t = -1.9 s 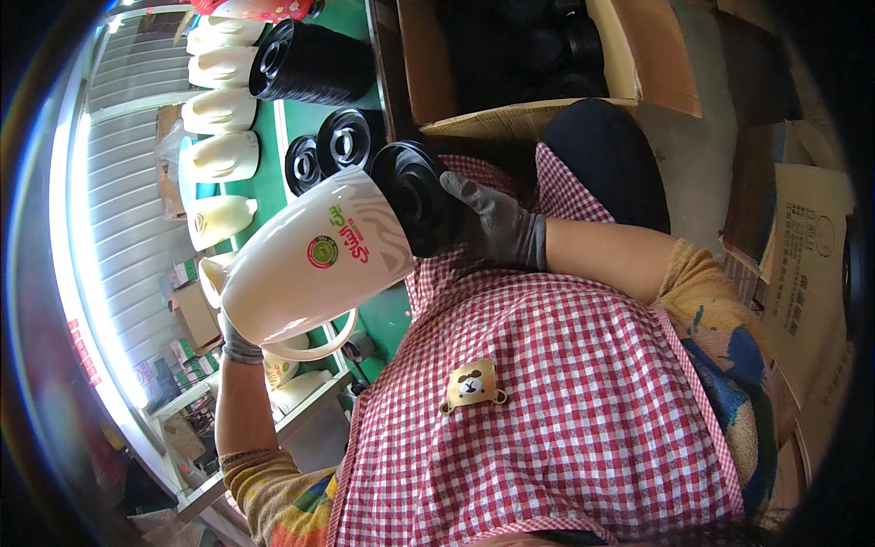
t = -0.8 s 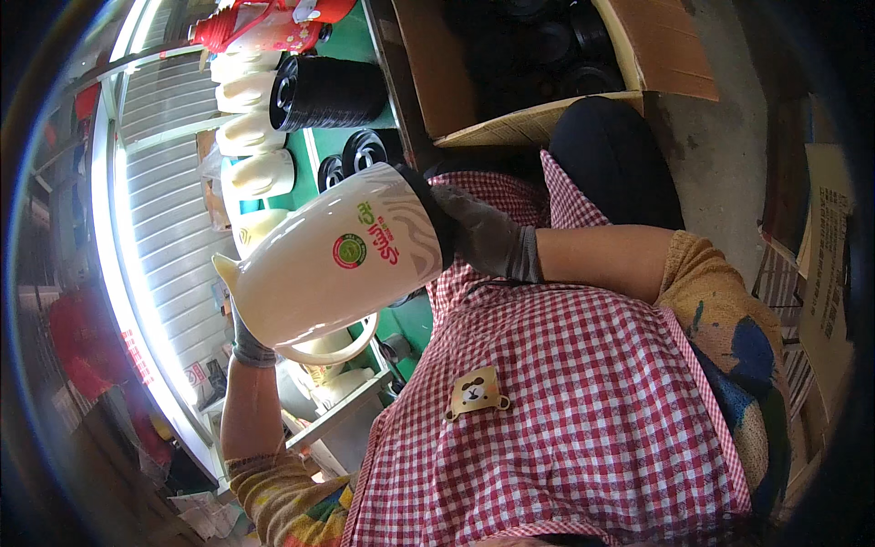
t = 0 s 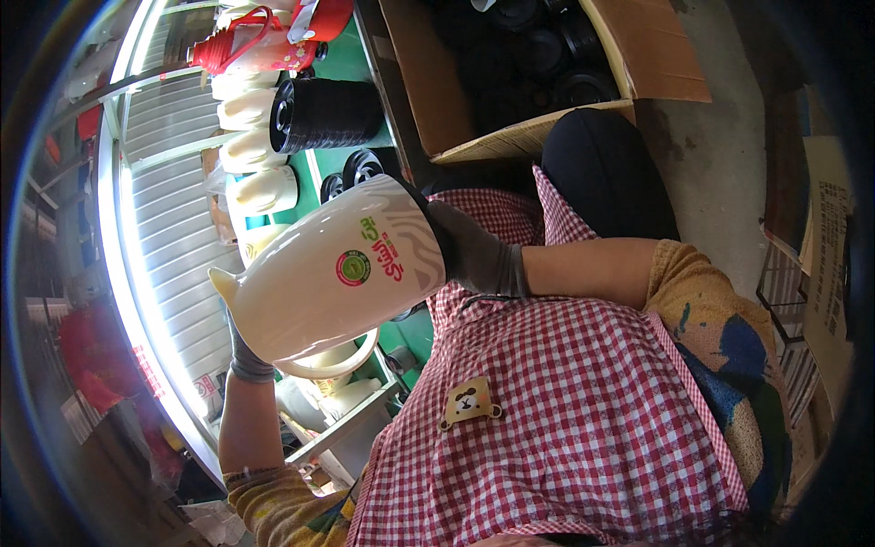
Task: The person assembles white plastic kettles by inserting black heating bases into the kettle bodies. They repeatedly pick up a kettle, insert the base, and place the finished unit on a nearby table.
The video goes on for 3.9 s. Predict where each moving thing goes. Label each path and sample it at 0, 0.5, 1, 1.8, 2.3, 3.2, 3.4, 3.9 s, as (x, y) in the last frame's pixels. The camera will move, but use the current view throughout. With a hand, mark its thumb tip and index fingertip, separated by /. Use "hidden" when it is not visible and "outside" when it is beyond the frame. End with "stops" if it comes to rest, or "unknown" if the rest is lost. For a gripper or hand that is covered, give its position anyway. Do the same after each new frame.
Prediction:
white plastic kettle with logo: (336, 271) (330, 267) (336, 269) (343, 277) (341, 257) (374, 267) (360, 248) (366, 250)
round black kettle base: (424, 209) (429, 214) (425, 206) (435, 210) (436, 205) (474, 184) (489, 206) (495, 179)
left hand: (232, 281)/(271, 259) (234, 274)/(262, 253) (220, 284)/(267, 257) (259, 307)/(268, 261) (270, 289)/(279, 243) (291, 285)/(274, 238) (240, 260)/(277, 225) (235, 276)/(273, 237)
right hand: (429, 206)/(393, 221) (438, 189)/(394, 210) (430, 200)/(396, 215) (436, 207)/(392, 213) (448, 250)/(421, 166) (439, 150)/(399, 138) (444, 134)/(391, 149) (435, 213)/(396, 140)

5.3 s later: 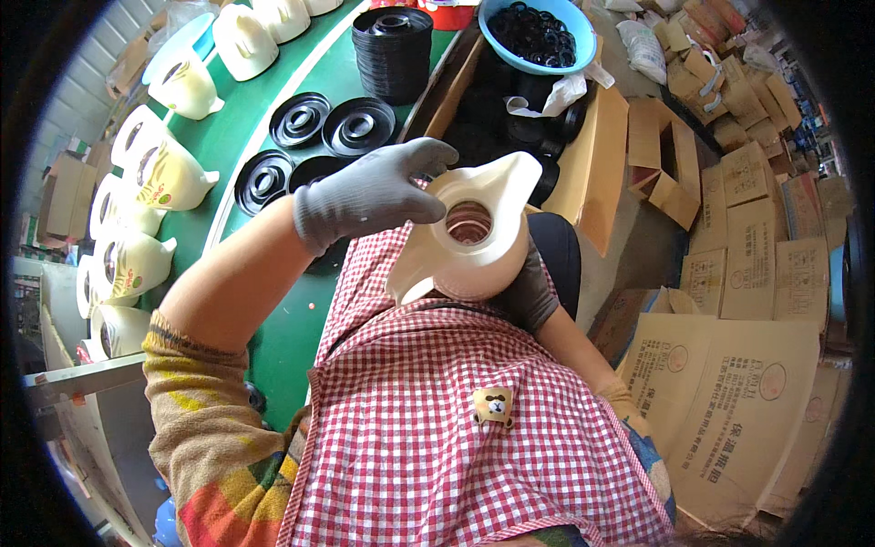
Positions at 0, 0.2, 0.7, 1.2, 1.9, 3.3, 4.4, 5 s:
white plastic kettle with logo: (469, 235) (474, 236) (478, 251) (477, 259) (503, 251) (494, 187) (467, 248) (474, 263)
round black kettle base: hidden hidden hidden hidden hidden hidden (533, 194) (504, 205)
left hand: (433, 214)/(448, 158) (437, 229)/(447, 166) (424, 245)/(440, 181) (445, 255)/(434, 185) (481, 309)/(475, 184) (426, 203)/(454, 208) (522, 202)/(513, 200) (513, 206)/(525, 205)
right hand: (524, 224)/(485, 221) (518, 241)/(491, 223) (540, 251)/(530, 233) (529, 260)/(528, 233) (522, 348)/(519, 232) (584, 307)/(574, 269) (482, 240)/(454, 190) (527, 246)/(493, 207)

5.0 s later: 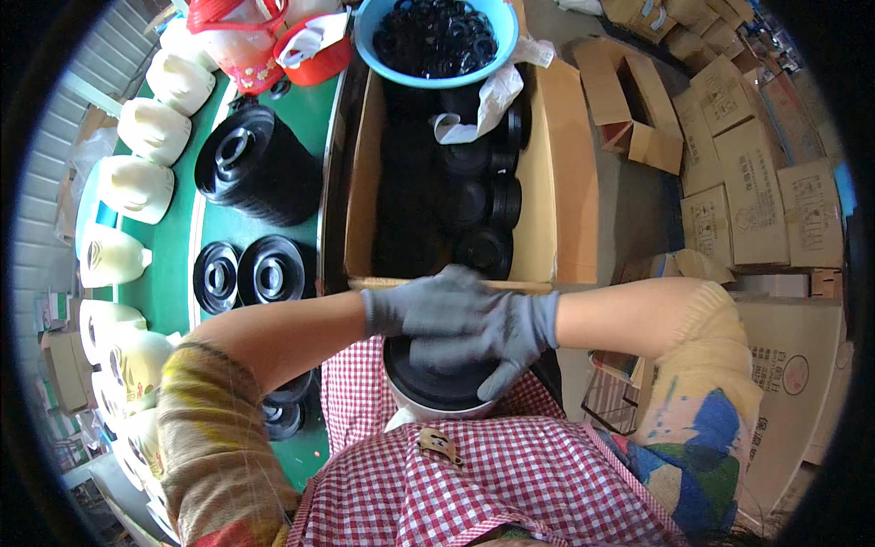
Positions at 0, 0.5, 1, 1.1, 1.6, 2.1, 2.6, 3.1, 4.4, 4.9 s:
white plastic kettle with logo: (437, 397) (435, 410) (435, 408) (434, 414) (448, 374) (195, 374) (129, 262) stops
round black kettle base: (440, 366) (434, 376) (434, 373) (428, 380) (471, 343) (310, 324) hidden hidden hidden hidden
white plastic kettle with logo: (112, 256) (112, 256) (112, 256) (112, 256) (112, 256) (112, 256) (112, 256) (104, 259) (407, 335) (413, 366)
left hand: (463, 318)/(478, 304) (468, 308)/(469, 297) (466, 319)/(472, 302) (479, 306)/(468, 297) (364, 313)/(367, 326) (187, 428)/(199, 389) (132, 249)/(131, 260) (93, 265)/(88, 264) (402, 467)/(389, 465) (350, 444)/(365, 398)
right hand: (479, 404)/(425, 383) (474, 407)/(419, 378) (486, 401)/(424, 379) (458, 416)/(404, 390) (463, 321)/(448, 300) (362, 352)/(327, 270) (414, 305)/(402, 277) (491, 309)/(486, 289) (463, 331)/(437, 312) (468, 466)/(438, 438)

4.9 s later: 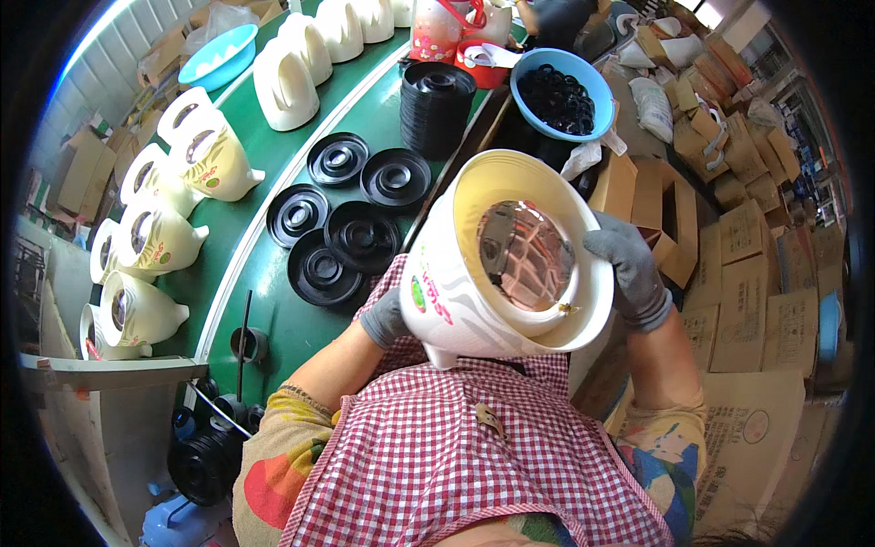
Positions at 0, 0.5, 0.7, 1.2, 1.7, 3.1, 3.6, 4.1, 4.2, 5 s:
white plastic kettle with logo: (503, 260) (337, 311) (259, 328) (265, 321) (282, 298) (312, 274) (311, 265) (309, 259) (312, 255) (380, 260)
round black kettle base: (396, 179) (396, 179) (396, 179) (412, 176) (471, 244) (423, 258) (421, 252) (429, 260) (433, 260) (505, 292)
left hand: (440, 282)/(466, 260) (339, 269)/(353, 251) (298, 284)/(309, 267) (273, 294)/(283, 278) (289, 288)/(298, 269) (275, 238)/(299, 228) (277, 226)/(297, 217) (274, 205)/(290, 197) (273, 202)/(289, 194) (357, 199)/(355, 180)
right hand: (585, 246)/(567, 237) (421, 230)/(401, 218) (427, 173)/(442, 171) (443, 164)/(443, 170) (499, 259)/(482, 241) (438, 288)/(420, 262) (440, 282)/(421, 258) (459, 272)/(430, 240) (459, 273)/(429, 237) (519, 277)/(526, 220)

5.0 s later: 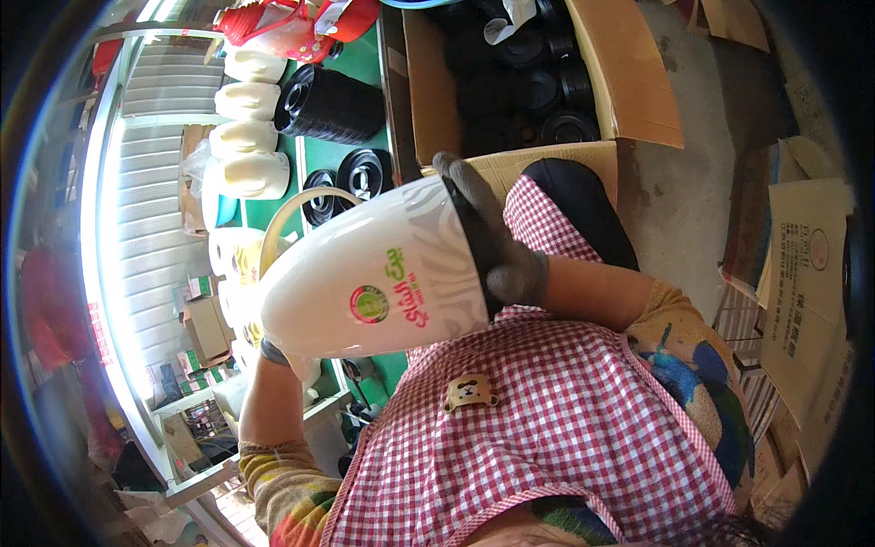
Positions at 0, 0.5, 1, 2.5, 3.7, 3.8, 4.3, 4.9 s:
white plastic kettle with logo: (372, 273) (382, 260) (415, 280) (510, 279) (475, 281) (480, 286) stops
round black kettle base: (476, 243) (493, 192) (542, 210) (485, 243) (460, 243) (473, 247) (467, 254) (469, 255)
left hand: (297, 266)/(296, 244) (310, 267)/(296, 245) (352, 280)/(335, 258) (495, 321)/(488, 299) (515, 184)/(524, 173) (505, 192)/(521, 179) (503, 192)/(519, 180) (509, 182)/(521, 179)
right hand: (444, 241)/(429, 154) (488, 162)/(433, 161) (507, 166)/(456, 138) (495, 283)/(466, 223) (485, 259)/(445, 229) (510, 267)/(460, 245) (503, 283)/(449, 260) (510, 292)/(449, 275)

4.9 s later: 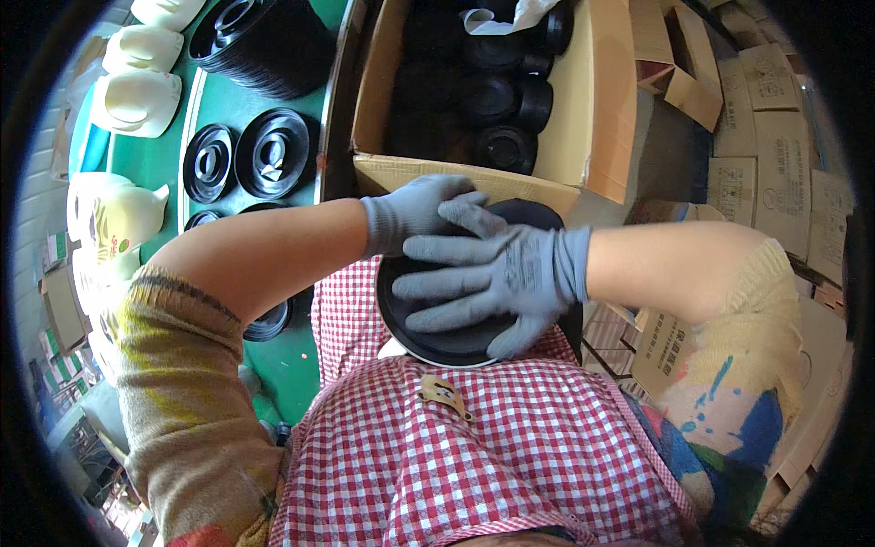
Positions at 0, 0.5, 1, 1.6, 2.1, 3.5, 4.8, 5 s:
white plastic kettle with logo: (437, 342) (459, 314) (508, 350) (458, 365) (452, 337) (468, 358) (481, 320) (483, 343)
round black kettle base: (440, 304) (471, 264) (573, 399) hidden hidden hidden hidden hidden
left hand: (485, 211)/(488, 206) (421, 134)/(421, 133) (378, 298)/(416, 298) (386, 370)/(389, 319) (391, 370)/(389, 358) (409, 401)/(407, 382) (401, 313)/(404, 284) (381, 333)/(384, 335)
right hand: (487, 353)/(416, 328) (475, 224)/(468, 172) (612, 403)/(632, 303) (529, 374)/(506, 324) (477, 322)/(456, 250) (535, 328)/(523, 279) (523, 285)/(520, 249) (523, 306)/(520, 283)

